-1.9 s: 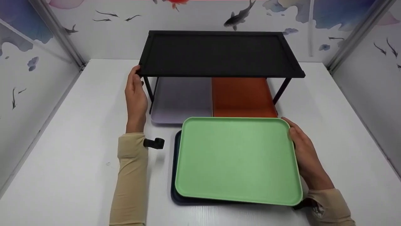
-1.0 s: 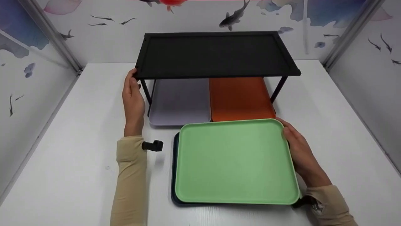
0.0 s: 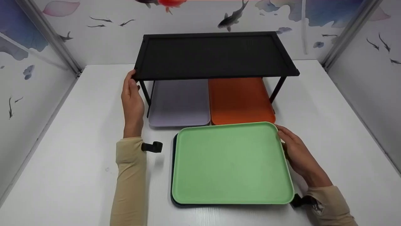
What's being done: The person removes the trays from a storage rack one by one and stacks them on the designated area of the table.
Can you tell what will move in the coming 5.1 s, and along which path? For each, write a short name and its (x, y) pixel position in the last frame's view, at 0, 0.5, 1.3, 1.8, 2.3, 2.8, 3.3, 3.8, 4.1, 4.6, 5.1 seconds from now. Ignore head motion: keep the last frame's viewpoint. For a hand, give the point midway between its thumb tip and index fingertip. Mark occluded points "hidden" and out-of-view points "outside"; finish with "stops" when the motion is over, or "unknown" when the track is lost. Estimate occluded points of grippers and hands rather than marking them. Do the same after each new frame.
right hand: (275, 128) (272, 134) (275, 133) (282, 124) (274, 118) (273, 113) (277, 103) (275, 106) (274, 107) (278, 107) (283, 109)

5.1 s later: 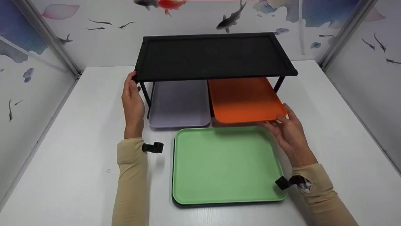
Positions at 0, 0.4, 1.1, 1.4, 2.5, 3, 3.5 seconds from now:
orange tray: (244, 94) (246, 97) (249, 103) (249, 104) (253, 108) (253, 110) (252, 113)
right hand: (282, 109) (286, 110) (293, 113) (295, 113) (303, 113) stops

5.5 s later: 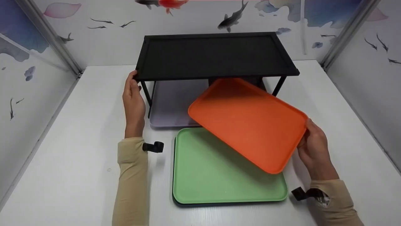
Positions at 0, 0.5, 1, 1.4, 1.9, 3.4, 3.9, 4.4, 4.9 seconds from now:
orange tray: hidden (246, 126) (244, 130) (242, 133) (240, 136) (238, 152) (237, 155) stops

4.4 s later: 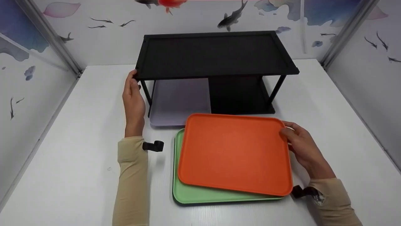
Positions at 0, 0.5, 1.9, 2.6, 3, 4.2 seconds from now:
orange tray: (236, 153) (234, 155) (229, 162) stops
right hand: (281, 126) (280, 125) (270, 133) (274, 123) (268, 115) (208, 113)

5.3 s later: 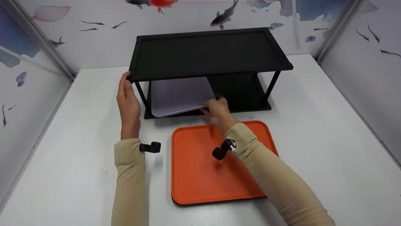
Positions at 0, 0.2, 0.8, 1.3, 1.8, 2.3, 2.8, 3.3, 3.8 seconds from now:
lavender tray: (181, 91) (182, 90) (184, 89) (198, 88) (219, 90) (237, 94) (246, 96) (250, 102) (253, 106)
right hand: (212, 100) (213, 101) (219, 98) (234, 98) (261, 97) (282, 99) (293, 103) (299, 106) (305, 107)

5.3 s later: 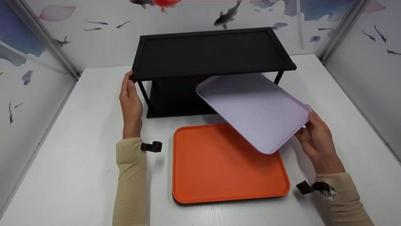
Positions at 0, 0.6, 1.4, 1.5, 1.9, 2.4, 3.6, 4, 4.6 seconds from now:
lavender tray: (254, 110) (250, 114) (247, 118) (246, 119) (244, 122) (242, 124) (238, 137) (237, 141) (238, 148)
right hand: (305, 109) (303, 112) (302, 113) (301, 113) (299, 115) (298, 115) (291, 118) (289, 119) (286, 122)

